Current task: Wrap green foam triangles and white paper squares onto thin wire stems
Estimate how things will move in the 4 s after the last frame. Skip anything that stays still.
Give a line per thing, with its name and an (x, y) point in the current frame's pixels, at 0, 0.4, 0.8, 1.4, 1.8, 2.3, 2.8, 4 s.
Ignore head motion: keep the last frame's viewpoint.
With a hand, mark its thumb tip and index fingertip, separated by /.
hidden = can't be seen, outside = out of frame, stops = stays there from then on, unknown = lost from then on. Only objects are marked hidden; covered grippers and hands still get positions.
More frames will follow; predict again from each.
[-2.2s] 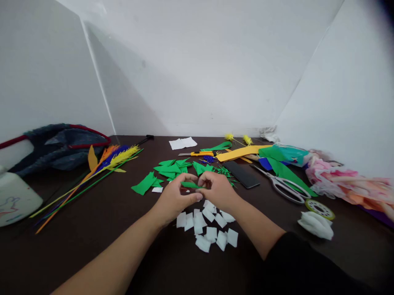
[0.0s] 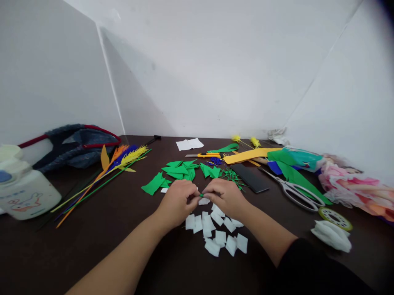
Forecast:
green paper triangle: (201, 195) (198, 195) (193, 194) (203, 195) (204, 194) (201, 194) (198, 202) (205, 194)
left hand: (199, 197)/(197, 202) (199, 192)/(202, 206) (201, 196)/(198, 200) (204, 197)/(201, 200) (202, 193)/(198, 197) (203, 195)/(201, 198) (205, 194)/(205, 205) (203, 197)/(203, 199)
right hand: (204, 195)/(203, 197) (205, 197)/(200, 202) (203, 194)/(200, 196) (209, 194)/(205, 195) (211, 192)/(208, 192) (206, 194)/(205, 192) (207, 195)/(205, 199) (208, 190)/(212, 197)

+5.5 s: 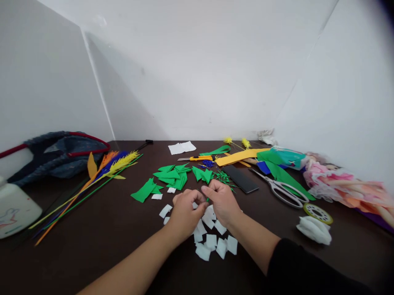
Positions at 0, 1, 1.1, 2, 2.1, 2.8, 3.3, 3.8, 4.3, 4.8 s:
green paper triangle: (207, 199) (199, 199) (199, 199) (202, 199) (202, 195) (207, 198) (208, 197) (199, 210) (202, 200) (199, 198)
left hand: (205, 203)/(204, 208) (202, 201)/(197, 211) (201, 200)/(198, 210) (201, 202)/(203, 214) (200, 201)/(203, 210) (206, 202)/(210, 212) (207, 203)/(209, 214) (205, 199)/(204, 210) (203, 203)/(202, 217) (201, 201)/(201, 213)
right hand: (202, 187)/(215, 197) (196, 191)/(207, 197) (196, 189)/(207, 196) (198, 187)/(211, 193) (201, 183)/(206, 193) (205, 190)/(212, 195) (206, 186)/(216, 191) (200, 189)/(209, 195) (198, 191)/(209, 196) (198, 193)/(202, 198)

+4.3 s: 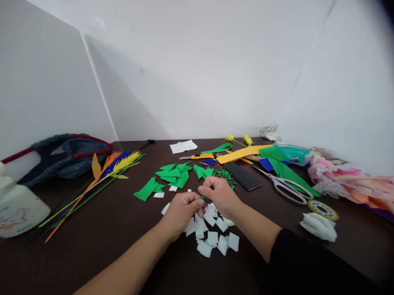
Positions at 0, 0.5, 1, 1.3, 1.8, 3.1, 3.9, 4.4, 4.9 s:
left hand: (204, 201)/(203, 214) (201, 199)/(201, 210) (204, 200)/(206, 210) (207, 200)/(209, 211) (208, 206)/(204, 214) (204, 208)/(197, 199) (199, 200)/(194, 208) (198, 204)/(191, 208) (203, 205)/(197, 195)
right hand: (198, 189)/(209, 194) (198, 191)/(202, 195) (203, 185)/(201, 190) (204, 186)/(213, 191) (205, 184)/(217, 193) (201, 183)/(218, 192) (197, 190)/(204, 196) (202, 182)/(217, 191) (207, 178)/(220, 188)

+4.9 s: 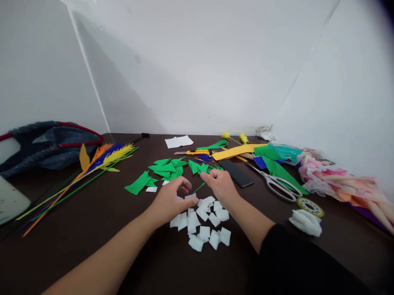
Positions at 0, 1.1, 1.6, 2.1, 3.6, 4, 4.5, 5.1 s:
green paper triangle: (200, 187) (199, 190) (197, 190) (197, 189) (197, 187) (197, 188) (207, 180) (219, 174)
left hand: (197, 201)/(191, 191) (196, 192)/(194, 198) (192, 193)/(191, 198) (185, 196)/(184, 202) (192, 192)/(192, 199) (194, 191)/(191, 199) (193, 192)/(190, 197) (186, 185)/(184, 191)
right hand: (202, 174)/(214, 185) (200, 183)/(205, 190) (199, 182)/(206, 192) (198, 178)/(206, 192) (201, 175)/(204, 189) (200, 184)/(200, 187) (211, 172)/(214, 182) (222, 171)/(220, 171)

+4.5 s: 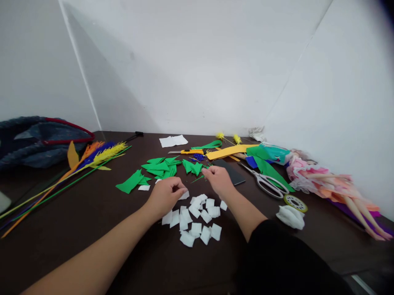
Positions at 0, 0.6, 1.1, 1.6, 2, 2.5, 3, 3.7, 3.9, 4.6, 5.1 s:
green paper triangle: (199, 178) (212, 172) hidden hidden hidden hidden hidden hidden hidden hidden hidden
white paper square: (184, 195) (184, 195) (182, 197) (177, 187) (176, 186) (183, 186) (183, 190) (180, 186) (179, 184) stops
left hand: (186, 189)/(182, 194) (179, 182)/(177, 188) (173, 184)/(174, 188) (180, 187)/(182, 186) (179, 184)/(179, 188) (170, 191)/(170, 189) (160, 201)/(159, 204) (182, 187)/(181, 187) (181, 185)/(178, 186) (180, 187)/(177, 185) (179, 183)/(178, 187)
right hand: (204, 170)/(207, 180) (215, 169)/(213, 170) (187, 196)/(183, 195) (183, 188)/(182, 188) (183, 187)/(179, 186) (188, 184)/(185, 186) (186, 188)/(184, 188) (184, 187)/(183, 184) (185, 186)/(183, 186) stops

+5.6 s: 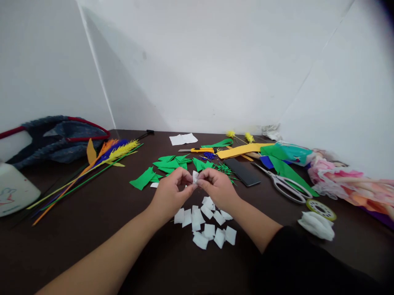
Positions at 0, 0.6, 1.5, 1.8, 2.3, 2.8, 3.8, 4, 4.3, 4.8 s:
white paper square: (195, 178) (194, 180) (197, 183) (193, 183) (196, 181) (204, 174) (194, 185) (194, 185) (198, 184) (190, 183)
left hand: (196, 186)/(192, 182) (188, 185)/(184, 186) (197, 193)/(197, 176) (194, 192)/(193, 183) (196, 191)/(194, 174) (191, 195)/(191, 186) (199, 180)/(196, 183) (198, 179)/(194, 183) (200, 183)/(198, 184) (192, 183)/(188, 190)
right hand: (199, 182)/(199, 183) (203, 177)/(205, 178) (204, 181)/(203, 179) (204, 181)/(202, 179) (204, 180)/(203, 178) (212, 174)/(213, 173) (202, 187)/(193, 182) (198, 190)/(192, 188) (200, 182)/(201, 181) (194, 187)/(192, 188)

